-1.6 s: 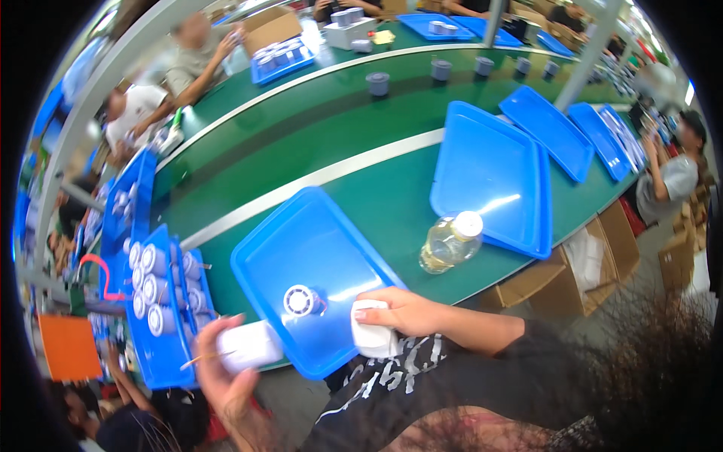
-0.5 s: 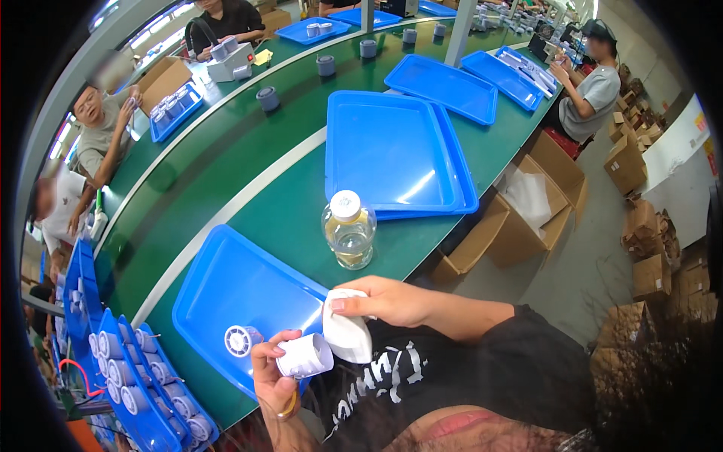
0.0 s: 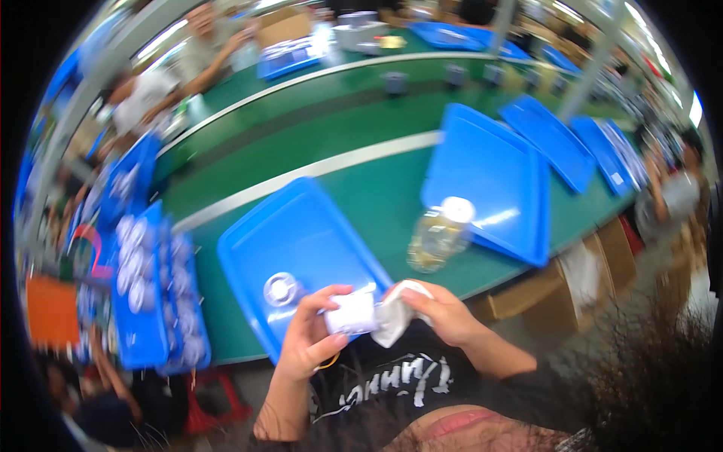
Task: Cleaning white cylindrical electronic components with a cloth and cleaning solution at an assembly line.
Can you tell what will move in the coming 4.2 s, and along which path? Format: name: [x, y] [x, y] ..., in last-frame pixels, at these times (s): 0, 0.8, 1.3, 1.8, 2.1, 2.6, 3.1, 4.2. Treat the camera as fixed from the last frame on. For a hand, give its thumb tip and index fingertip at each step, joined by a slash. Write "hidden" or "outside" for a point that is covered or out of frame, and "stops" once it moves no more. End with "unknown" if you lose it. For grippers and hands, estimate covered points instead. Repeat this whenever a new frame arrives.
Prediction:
white cleaning cloth: [394, 313] [373, 318] [373, 315] [376, 311] [377, 311] [353, 267] [350, 272] [390, 372]
white cylindrical component with wires: [351, 312] [336, 311] [337, 307] [332, 304] [331, 304] [333, 302] [323, 310] [342, 338]
left hand: [343, 342]/[331, 302] [340, 334]/[322, 288] [340, 332]/[322, 284] [338, 329]/[314, 287] [337, 328]/[312, 287] [340, 325]/[311, 286] [331, 332]/[304, 293] [336, 362]/[313, 310]
right hand: [402, 290]/[383, 298] [375, 292]/[361, 300] [373, 290]/[361, 297] [379, 284]/[366, 293] [381, 283]/[367, 290] [378, 252]/[352, 247] [353, 297]/[337, 279] [368, 289]/[345, 340]

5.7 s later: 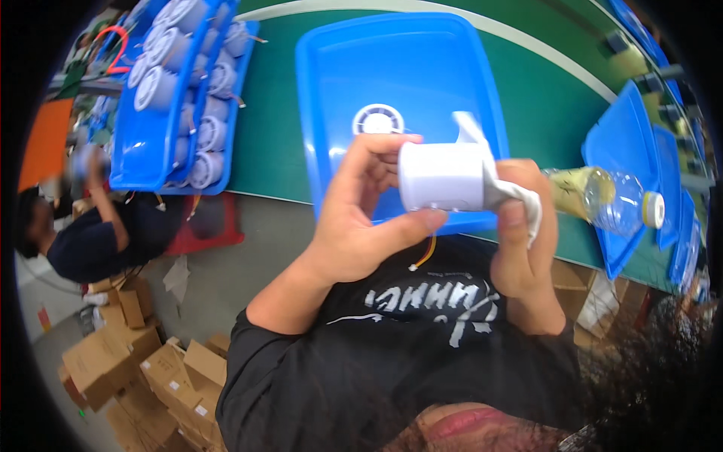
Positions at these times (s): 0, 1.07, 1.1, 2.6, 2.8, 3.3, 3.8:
white cleaning cloth: [497, 181] [527, 210] [522, 208] [496, 175] [508, 169] [504, 206] [493, 227]
white cylindrical component with wires: [442, 176] [493, 209] [490, 207] [464, 202] [464, 196] [448, 171] [444, 166]
left hand: [440, 220]/[417, 138] [465, 252]/[475, 166] [458, 247]/[478, 171] [434, 226]/[446, 168] [424, 220]/[440, 174] [433, 197]/[458, 155] [487, 266]/[490, 199]
right hand: [515, 205]/[494, 173] [526, 225]/[512, 219] [529, 214]/[508, 214] [476, 242]/[497, 209] [532, 190]/[512, 166] [538, 207]/[517, 186] [512, 217]/[504, 205]

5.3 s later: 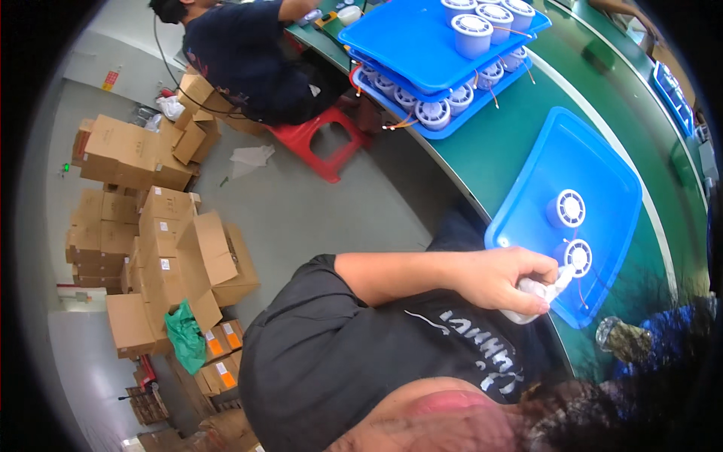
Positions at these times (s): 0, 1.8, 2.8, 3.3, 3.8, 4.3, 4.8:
white cleaning cloth: [539, 295] [566, 307] [561, 313] [557, 293] [575, 293] [574, 284] [570, 285]
white cylindrical component with wires: [472, 35] [472, 35] [472, 35] [472, 35] [472, 35] [462, 37] [452, 40]
left hand: [542, 312]/[538, 297] [555, 324]/[552, 306] [544, 300]/[546, 289] [553, 287]/[560, 276] [550, 225]/[552, 215] [473, 27]/[435, 16] [457, 49]/[445, 18]

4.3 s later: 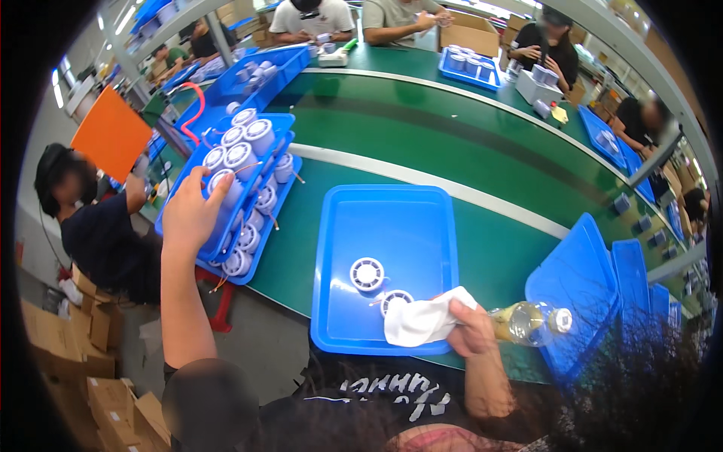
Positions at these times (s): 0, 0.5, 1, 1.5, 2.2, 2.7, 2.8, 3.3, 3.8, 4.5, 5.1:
white cleaning cloth: [424, 320] [422, 322] [419, 320] [421, 316] [421, 321] [388, 303] [390, 300] [354, 316] [249, 313] [196, 334] [217, 330]
white cylindrical component with wires: [225, 186] [218, 194] [206, 181] [351, 266] [373, 235] [364, 232] [360, 231] [376, 228] [392, 230] [389, 230] [385, 235]
left hand: [226, 175]/[204, 176] [223, 201]/[211, 174] [205, 201]/[195, 166] [332, 289]/[339, 240] [345, 232]/[373, 209] [332, 227]/[362, 205] [329, 227]/[358, 207] [347, 226]/[370, 204] [365, 235]/[385, 209] [361, 234]/[377, 206] [360, 229]/[378, 211]
right hand: [456, 299]/[434, 298] [449, 305]/[427, 300] [440, 305]/[420, 300] [442, 299]/[423, 296] [441, 296]/[421, 297] [389, 275]/[366, 290] [390, 270]/[367, 287] [350, 280]/[341, 297] [237, 294]/[239, 306] [182, 329]/[195, 342] [200, 326]/[212, 338]

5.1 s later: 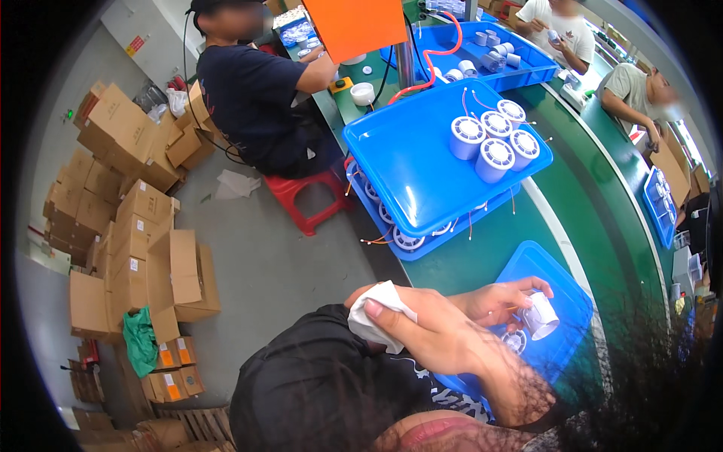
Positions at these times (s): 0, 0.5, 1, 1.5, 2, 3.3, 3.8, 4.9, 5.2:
white cleaning cloth: [377, 313] [371, 276] [357, 279] [338, 281] [342, 295] [522, 298] [501, 433] hidden hidden
white cylindrical component with wires: [539, 315] [543, 314] [541, 317] [537, 314] [541, 319] [499, 298] [505, 320] [516, 312] [515, 311]
left hand: [531, 300]/[548, 293] [534, 307]/[554, 290] [532, 312]/[552, 294] [530, 316]/[545, 294] [530, 327]/[548, 296] [492, 314]/[506, 276] [488, 332]/[507, 296] [502, 330]/[515, 291] [502, 330]/[515, 291]
right hand: [369, 305]/[358, 307] [366, 265]/[362, 281] [352, 272]/[357, 282] [334, 271]/[338, 286] [341, 292]/[338, 299] [518, 311]/[521, 296] [501, 435]/[515, 421] [634, 403]/[641, 402] [623, 387]/[624, 379]

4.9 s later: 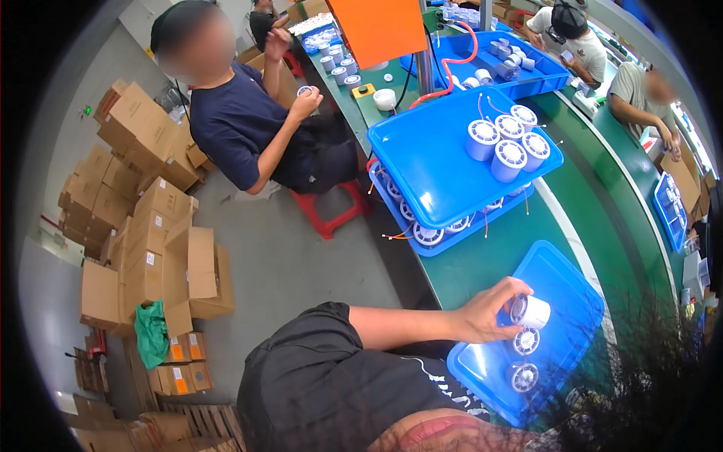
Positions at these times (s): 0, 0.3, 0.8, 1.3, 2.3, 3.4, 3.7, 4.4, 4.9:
white cleaning cloth: hidden hidden [542, 346] [520, 304] [481, 420] [569, 360] [566, 358] [567, 365] [601, 359]
white cylindrical component with wires: [530, 312] [528, 311] [530, 308] [528, 329] [518, 384] [559, 341] [556, 343] [559, 346] [557, 336]
left hand: [516, 330]/[529, 291] [515, 329]/[529, 291] [518, 330]/[530, 290] [514, 322]/[524, 282] [490, 381]/[532, 363] [534, 350]/[568, 310] [524, 360]/[568, 319] [541, 360]/[562, 318] [526, 342]/[569, 288]
right hand: [643, 407]/[650, 407] [633, 388]/[634, 382] [578, 335]/[561, 327] [552, 306]/[535, 304] [554, 366]/[505, 358] [574, 359]/[562, 356] [573, 356]/[558, 358] [559, 368]/[561, 365] [629, 389]/[614, 338]

